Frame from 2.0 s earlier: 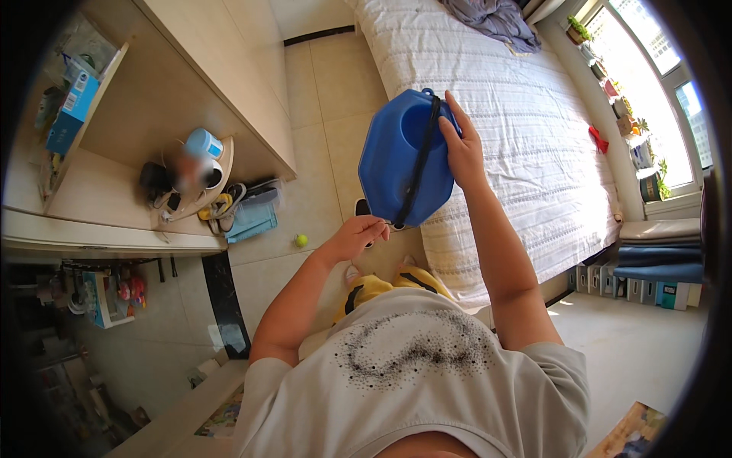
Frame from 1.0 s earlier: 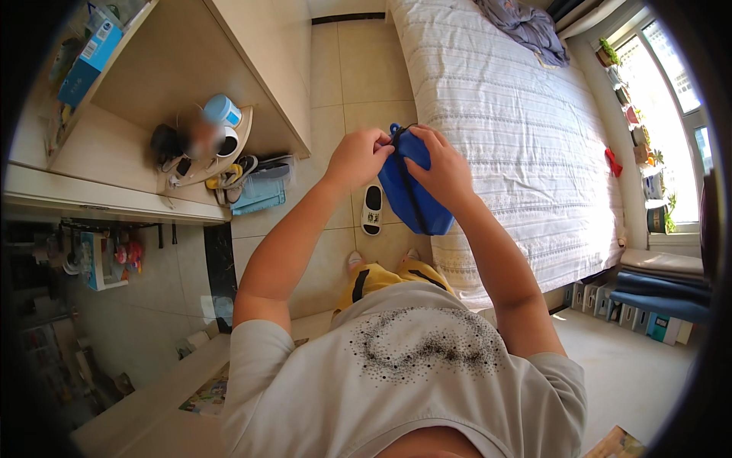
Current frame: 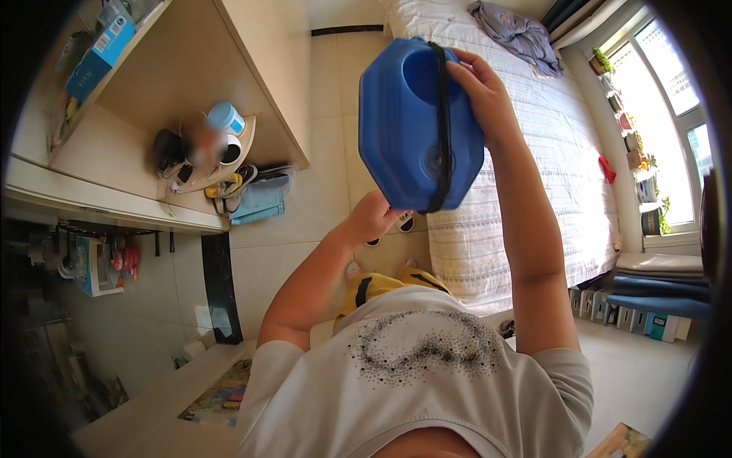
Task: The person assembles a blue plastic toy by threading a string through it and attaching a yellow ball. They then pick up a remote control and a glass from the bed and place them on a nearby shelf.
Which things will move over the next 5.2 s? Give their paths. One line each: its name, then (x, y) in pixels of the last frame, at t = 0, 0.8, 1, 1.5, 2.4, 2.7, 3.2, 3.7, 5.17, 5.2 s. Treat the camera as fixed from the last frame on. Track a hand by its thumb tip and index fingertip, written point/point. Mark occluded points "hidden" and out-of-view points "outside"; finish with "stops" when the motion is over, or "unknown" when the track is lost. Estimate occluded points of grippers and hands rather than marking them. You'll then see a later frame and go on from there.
blue plastic tennis trainer base: (420, 126) (453, 206) (444, 170) (444, 88) (493, 97) (497, 98) (483, 103) (452, 108) stops
yellow tennis ball: hidden (382, 201) (373, 195) (376, 222) (377, 244) (357, 253) (309, 269) hidden hidden hidden
black elastic cord: (443, 128) (443, 206) (440, 179) (441, 96) (494, 112) (487, 106) (476, 106) (449, 116) stops
left hand: (406, 208)/(411, 203) (422, 152)/(414, 148) (419, 135)/(415, 123) (408, 178)/(409, 175) (380, 235)/(382, 237) (358, 237)/(361, 243) (318, 255)/(313, 257) (345, 234)/(339, 233) (321, 258)/(316, 260) (319, 256)/(313, 258)
right hand: (449, 64)/(446, 53) (442, 178)/(438, 148) (441, 149)/(432, 115) (465, 75)/(475, 33) (554, 69)/(564, 49) (537, 90)/(560, 75) (516, 95)/(537, 85) (500, 92)/(515, 75) (495, 90)/(503, 69) (495, 90)/(503, 69)

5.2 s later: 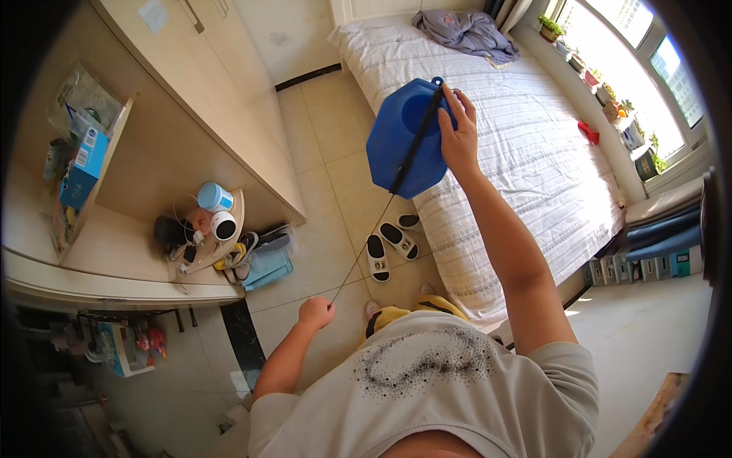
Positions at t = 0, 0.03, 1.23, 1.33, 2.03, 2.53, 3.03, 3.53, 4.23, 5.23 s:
blue plastic tennis trainer base: (411, 139) (412, 138) (398, 193) (391, 231) (389, 203) (390, 204) (394, 209) (386, 209) (390, 211) (398, 214)
yellow tennis ball: hidden hidden hidden hidden hidden (366, 195) (370, 201) (364, 199) (378, 194) (385, 198)
black elastic cord: (417, 140) (417, 139) (426, 191) (418, 220) (387, 203) (385, 207) (394, 209) (388, 210) (391, 190) (387, 192)
left hand: (333, 308)/(328, 311) (330, 307)/(326, 309) (330, 261)/(329, 261) (330, 237)/(328, 236) (366, 195)/(355, 194) (384, 186)/(370, 182) (383, 212)/(361, 179) (377, 201)/(352, 184) (396, 208)/(368, 171) (386, 215)/(363, 186)
right hand: (443, 111)/(444, 87) (442, 111)/(444, 87) (409, 144)/(394, 121) (388, 186)/(364, 165) (388, 180)/(381, 147) (394, 175)/(394, 144) (404, 179)/(406, 154) (388, 183)/(398, 154) (385, 183)/(392, 157) (402, 177)/(400, 163)

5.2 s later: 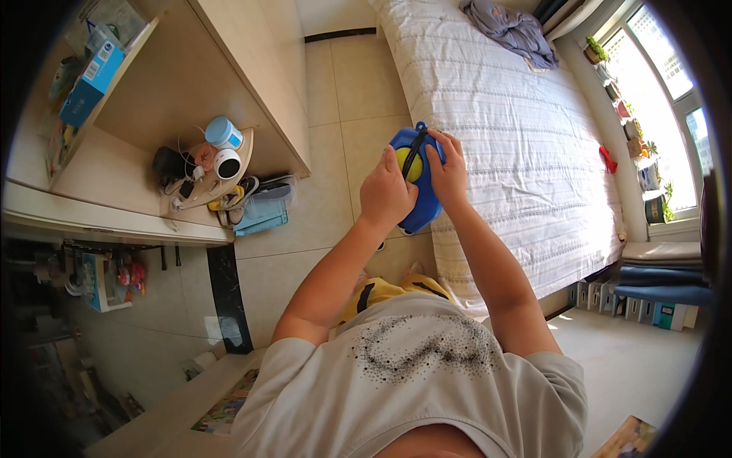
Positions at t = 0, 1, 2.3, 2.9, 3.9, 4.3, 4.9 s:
blue plastic tennis trainer base: (417, 183) (415, 183) (404, 186) (422, 202) (351, 221) (385, 194) (499, 271)
yellow tennis ball: (408, 164) (413, 165) (407, 167) (424, 180) (338, 201) (390, 175) (509, 255)
black elastic cord: (412, 158) (414, 167) (414, 191) (435, 206) (354, 224) (386, 200) (499, 275)
left hand: (405, 182)/(387, 146) (409, 186)/(396, 142) (375, 169)/(369, 155) (394, 202)/(396, 199) (324, 224)/(331, 222) (365, 178)/(369, 183) (495, 254)/(491, 258)
right hand: (430, 146)/(431, 132) (439, 149)/(433, 135) (439, 151)/(433, 136) (429, 178)/(439, 145) (450, 259)/(446, 258) (425, 301)/(427, 301) (466, 382)/(463, 383)

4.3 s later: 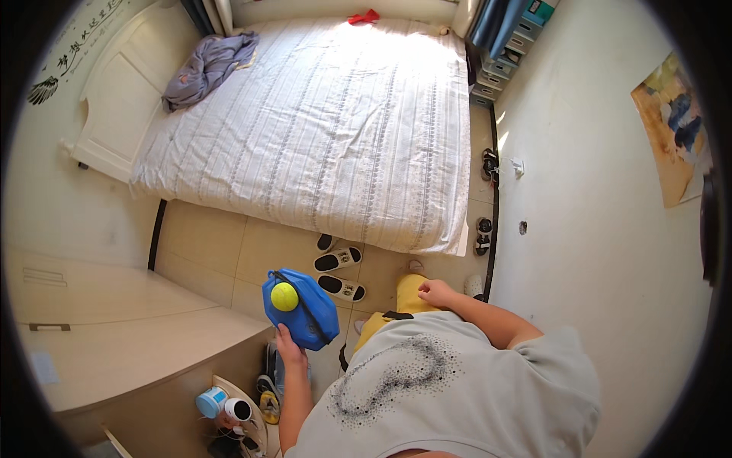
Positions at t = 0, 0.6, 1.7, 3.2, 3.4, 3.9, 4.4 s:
blue plastic tennis trainer base: (300, 308) (415, 220) (478, 110) (439, 62) (440, 61) (440, 59) (446, 62)
yellow tennis ball: (284, 297) (402, 203) (470, 100) (430, 61) (432, 60) (431, 59) (438, 63)
black elastic cord: (305, 309) (419, 220) (483, 112) (443, 62) (443, 61) (441, 59) (448, 62)
left hand: (279, 325)/(287, 317) (394, 226)/(398, 223) (469, 106)/(468, 113) (434, 61)/(434, 67) (436, 58)/(436, 66) (436, 55)/(436, 63) (443, 58)/(443, 68)
right hand: (419, 294)/(421, 289) (520, 260)/(521, 261) (529, 172)/(528, 174) (434, 32)/(437, 31) (431, 38)/(436, 39) (422, 34)/(422, 32) (419, 32)/(420, 31)

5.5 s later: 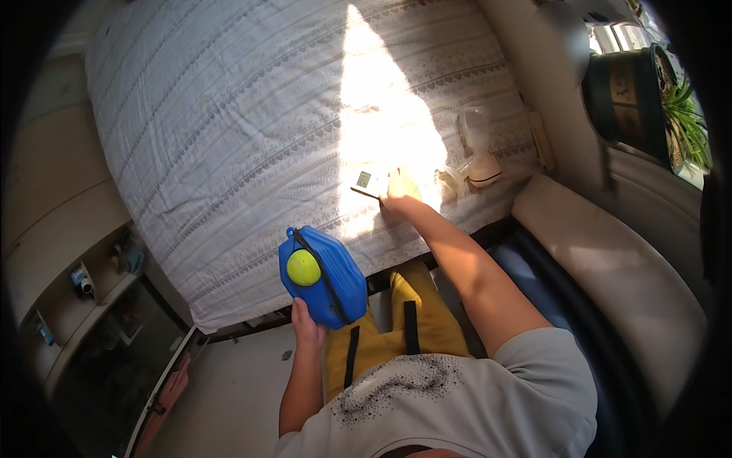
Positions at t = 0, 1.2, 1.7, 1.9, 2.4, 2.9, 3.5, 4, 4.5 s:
blue plastic tennis trainer base: (323, 276) (330, 271) (330, 273) (328, 268) (293, 274) (285, 278) (343, 296) (304, 277) (306, 274)
yellow tennis ball: (303, 268) (311, 260) (309, 261) (306, 256) (271, 258) (263, 260) (325, 274) (282, 258) (290, 260)
black elastic cord: (326, 278) (334, 273) (335, 276) (331, 272) (298, 279) (289, 281) (346, 298) (307, 282) (309, 277)
white remote control: (375, 185) (449, 175) (452, 169) (485, 182) (478, 161) (599, 287) hidden (549, 333) (352, 190)
left hand: (294, 297)/(305, 283) (299, 292)/(310, 276) (298, 296)/(309, 278) (295, 291)/(308, 272) (255, 299)/(273, 273) (246, 299)/(265, 273) (283, 309)/(320, 276) (257, 295)/(284, 270) (274, 290)/(287, 275)
right hand: (381, 197)/(390, 180) (446, 182)/(440, 158) (442, 178)/(451, 164) (472, 191)/(479, 172) (467, 165)/(468, 146) (596, 285)/(607, 256) unknown

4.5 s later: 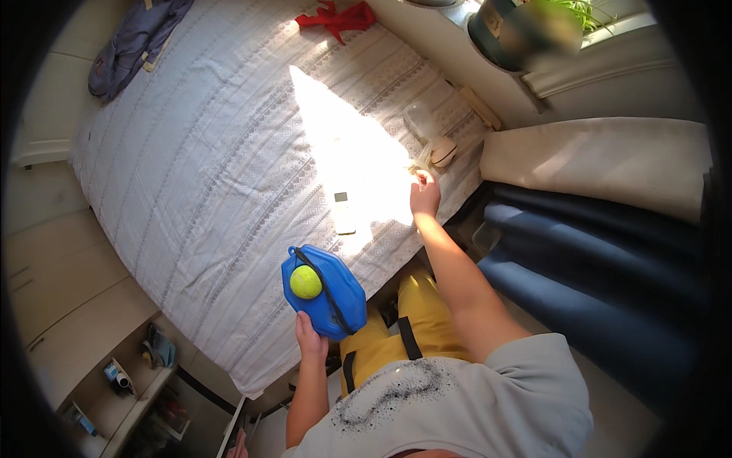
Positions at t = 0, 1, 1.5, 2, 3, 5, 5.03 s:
blue plastic tennis trainer base: (324, 291) (334, 282) (340, 283) (344, 282) (335, 287) (243, 403) (242, 409)
yellow tennis ball: (305, 282) (316, 275) (322, 274) (328, 275) (317, 281) (232, 403) (232, 408)
black elastic cord: (327, 293) (340, 285) (345, 285) (349, 284) (340, 288) (242, 400) (241, 406)
clear bottle with beige pump and funnel: (436, 147) (440, 141) (423, 136) (431, 142) (420, 138) (305, 298) (291, 310)
left hand: (298, 311)/(307, 298) (309, 302)/(318, 292) (314, 300)/(324, 291) (319, 300)/(328, 291) (310, 308)/(319, 296) (248, 423)/(251, 407) (248, 429)/(251, 413)
right hand: (412, 178)/(418, 173) (441, 158)/(443, 155) (415, 166)/(413, 154) (424, 164)/(429, 164) (413, 166)/(407, 166) (299, 315)/(295, 293) (287, 327)/(281, 306)

